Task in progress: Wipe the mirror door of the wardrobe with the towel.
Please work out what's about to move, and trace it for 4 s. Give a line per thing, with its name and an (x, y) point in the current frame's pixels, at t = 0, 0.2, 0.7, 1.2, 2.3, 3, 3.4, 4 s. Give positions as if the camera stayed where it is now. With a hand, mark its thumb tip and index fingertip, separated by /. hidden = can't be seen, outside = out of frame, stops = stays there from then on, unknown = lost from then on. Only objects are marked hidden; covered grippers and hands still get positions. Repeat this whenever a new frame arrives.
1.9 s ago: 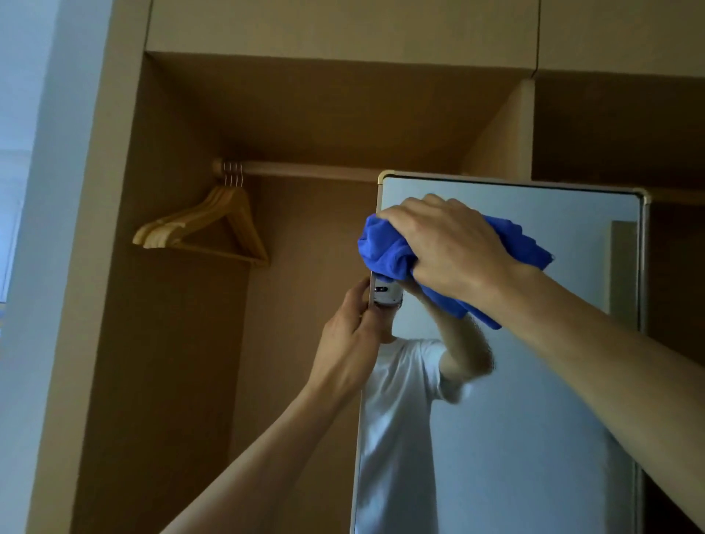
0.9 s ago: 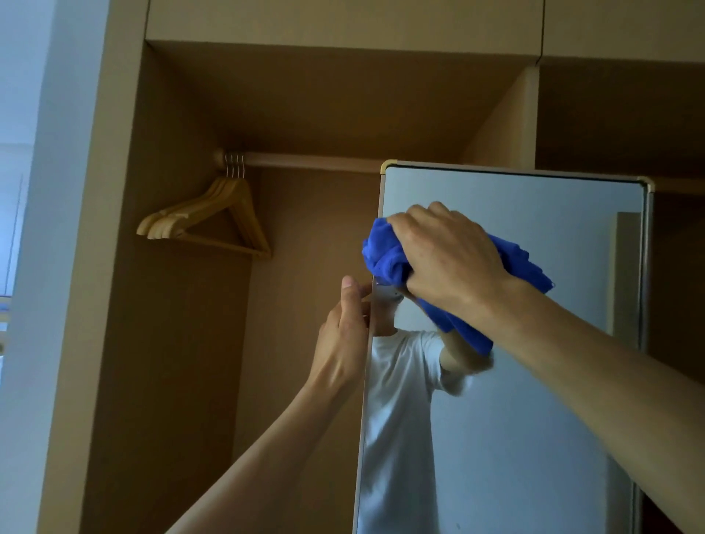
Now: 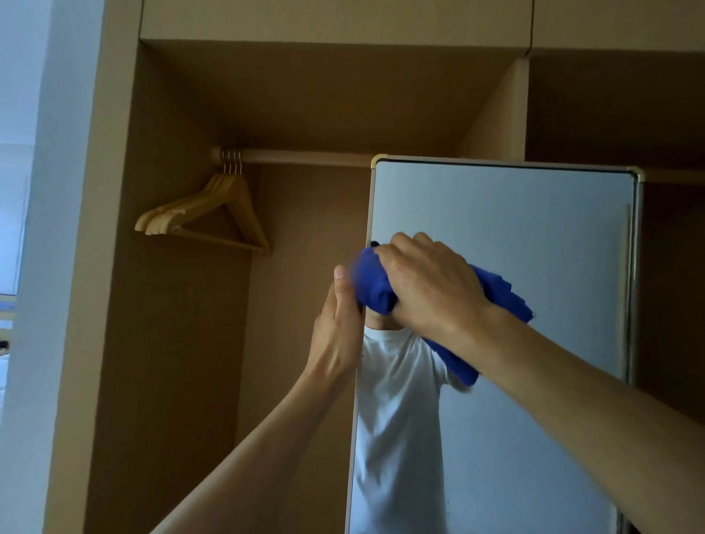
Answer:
blue towel: (435, 302) (440, 325) (480, 250) (494, 315) (569, 275) (589, 329) (624, 265) (629, 322)
left hand: (337, 263)/(377, 274) (345, 268)/(383, 290) (390, 279)/(408, 295) (415, 306)/(389, 295) (449, 301)/(373, 276) (450, 305)/(373, 278) (445, 303)/(376, 273) (442, 308)/(372, 277)
right hand: (389, 281)/(384, 263) (406, 318)/(393, 295) (448, 224)/(443, 208) (452, 290)/(447, 279) (530, 255)/(522, 238) (550, 315)/(527, 294) (596, 241)/(584, 221) (600, 300)/(579, 268)

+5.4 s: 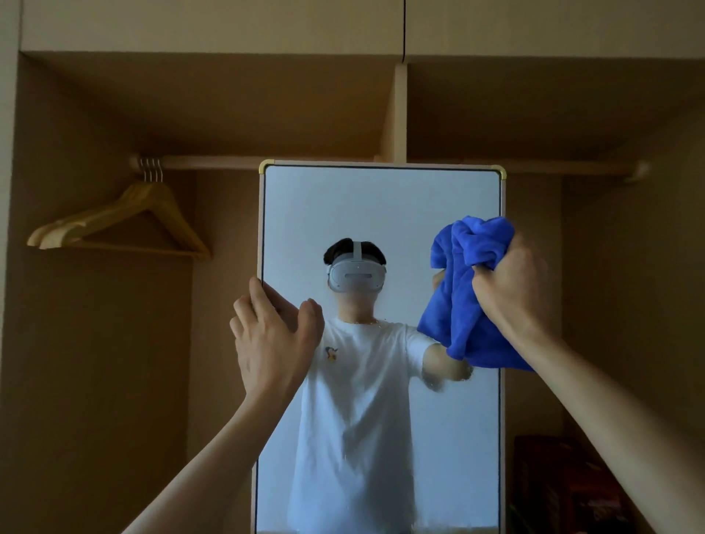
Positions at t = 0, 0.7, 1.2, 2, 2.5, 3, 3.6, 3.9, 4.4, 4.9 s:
blue towel: (471, 290) (328, 297) (298, 323) (321, 355) (325, 360) (343, 373) (378, 320) (389, 350) (411, 372) (449, 355)
left hand: (308, 302)/(255, 277) (259, 327)/(268, 315) (237, 333)/(265, 312) (218, 337)/(272, 348) (227, 348)/(269, 359) (247, 357)/(271, 362) (282, 342)/(268, 335) (292, 347)/(265, 330) (318, 364)/(252, 338) (326, 367)/(250, 344)
right hand: (481, 254)/(480, 246) (330, 273)/(327, 262) (278, 297)/(275, 278) (285, 355)/(271, 341) (292, 348)/(282, 336) (317, 365)/(308, 358) (350, 307)/(335, 297) (364, 342)/(351, 333) (382, 355)/(374, 356) (422, 343)/(409, 346)

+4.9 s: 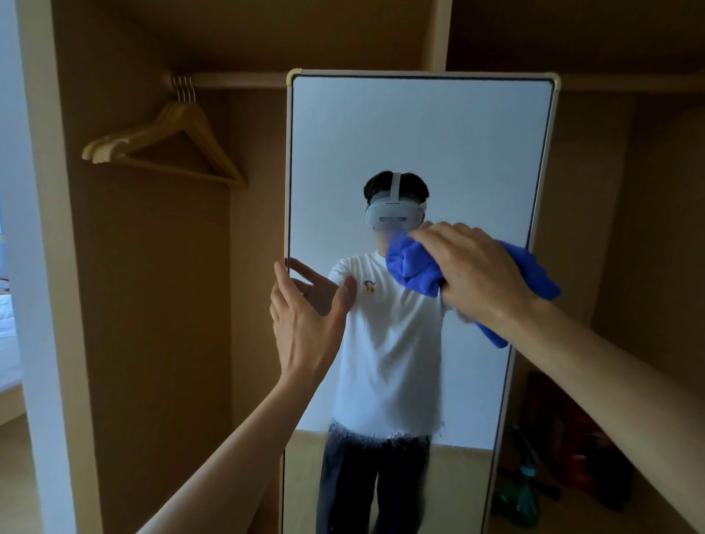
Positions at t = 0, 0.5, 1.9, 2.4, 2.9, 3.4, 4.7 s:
blue towel: (467, 277) (483, 293) (526, 311) (511, 308) (500, 295) (434, 291) (333, 287)
left hand: (347, 282)/(278, 258) (352, 288)/(285, 258) (348, 291)/(288, 267) (333, 291)/(281, 263) (326, 289)/(282, 270) (318, 289)/(285, 269) (270, 298)/(284, 280)
right hand: (441, 265)/(428, 267) (450, 282)/(427, 253) (499, 307)/(475, 271) (518, 286)/(522, 252) (518, 275)/(537, 248) (438, 267)/(449, 234) (315, 267)/(307, 256)

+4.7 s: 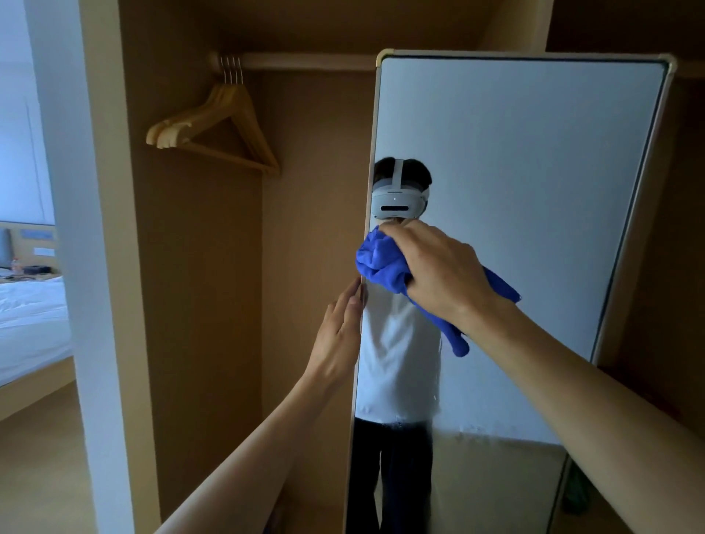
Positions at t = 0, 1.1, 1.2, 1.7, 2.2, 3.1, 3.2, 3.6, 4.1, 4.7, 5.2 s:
blue towel: (424, 281) (423, 346) (424, 323) (421, 374) (451, 321) (477, 364) (489, 345) (516, 320) (516, 382) (555, 341) (551, 381)
left hand: (356, 291)/(360, 273) (343, 312)/(369, 314) (340, 316)/(373, 320) (345, 329)/(369, 328) (368, 316)/(381, 313) (397, 347)/(363, 320) (400, 349)/(361, 321) (420, 335)/(359, 309) (417, 347)/(357, 321) (425, 360)/(355, 336) (420, 362)/(354, 337)
right hand: (405, 260)/(394, 248) (391, 343)/(372, 322) (393, 320)/(376, 297) (387, 383)/(372, 358) (424, 303)/(416, 289) (445, 359)/(425, 336) (460, 333)/(441, 310) (483, 315)/(469, 300) (483, 381)/(459, 359) (519, 333)/(500, 315) (519, 389)/(497, 361)

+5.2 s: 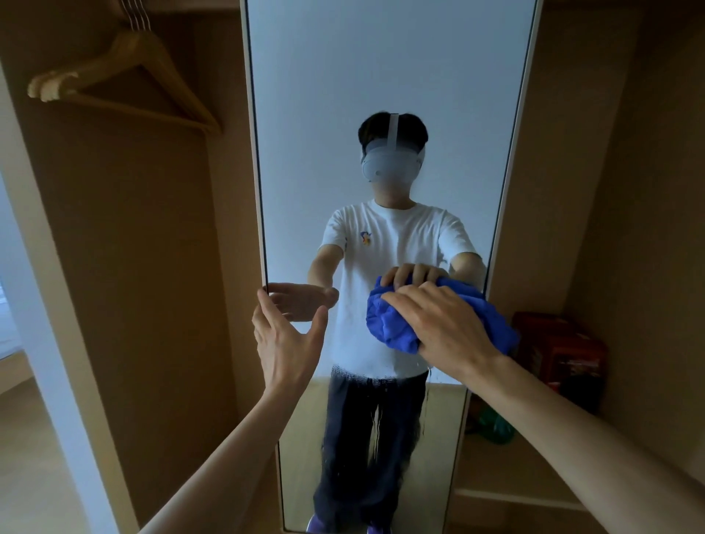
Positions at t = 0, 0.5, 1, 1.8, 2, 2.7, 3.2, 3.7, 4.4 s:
blue towel: (438, 317) (470, 277) (468, 319) (465, 325) (472, 321) (469, 298) (402, 300) (330, 302) (296, 318)
left hand: (322, 306)/(260, 286) (324, 307)/(262, 288) (321, 311)/(262, 290) (317, 314)/(265, 292) (310, 313)/(263, 290) (299, 304)/(262, 289) (287, 318)/(268, 290) (267, 339)/(280, 290) (251, 311)/(271, 300)
right hand: (410, 326)/(391, 301) (438, 274)/(423, 252) (446, 325)/(428, 290) (467, 334)/(460, 297) (468, 311)/(475, 277) (478, 284)/(491, 258) (408, 292)/(418, 261) (329, 297)/(346, 263) (281, 309)/(279, 278)

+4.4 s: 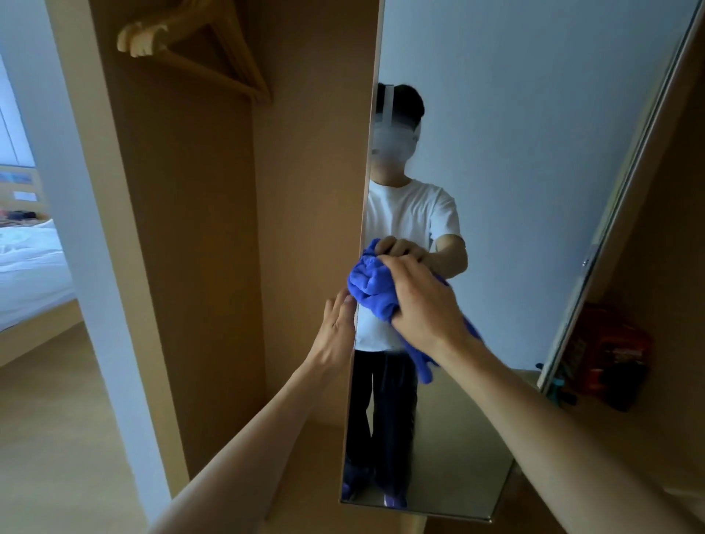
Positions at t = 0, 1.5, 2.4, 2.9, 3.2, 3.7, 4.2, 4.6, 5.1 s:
blue towel: (399, 302) (433, 307) (464, 328) (476, 334) (472, 369) (521, 310) (506, 369) (529, 342) (542, 346)
left hand: (350, 293)/(370, 282) (345, 333)/(350, 322) (388, 358)/(352, 330) (395, 358)/(348, 328) (399, 360)/(349, 328) (404, 350)/(349, 325) (407, 358)/(351, 332) stops
right hand: (384, 292)/(379, 261) (413, 315)/(392, 278) (439, 336)/(419, 303) (450, 347)/(430, 317) (441, 381)/(423, 356) (496, 316)/(472, 285) (478, 377)/(456, 356) (504, 355)/(480, 321) (513, 356)/(491, 324)

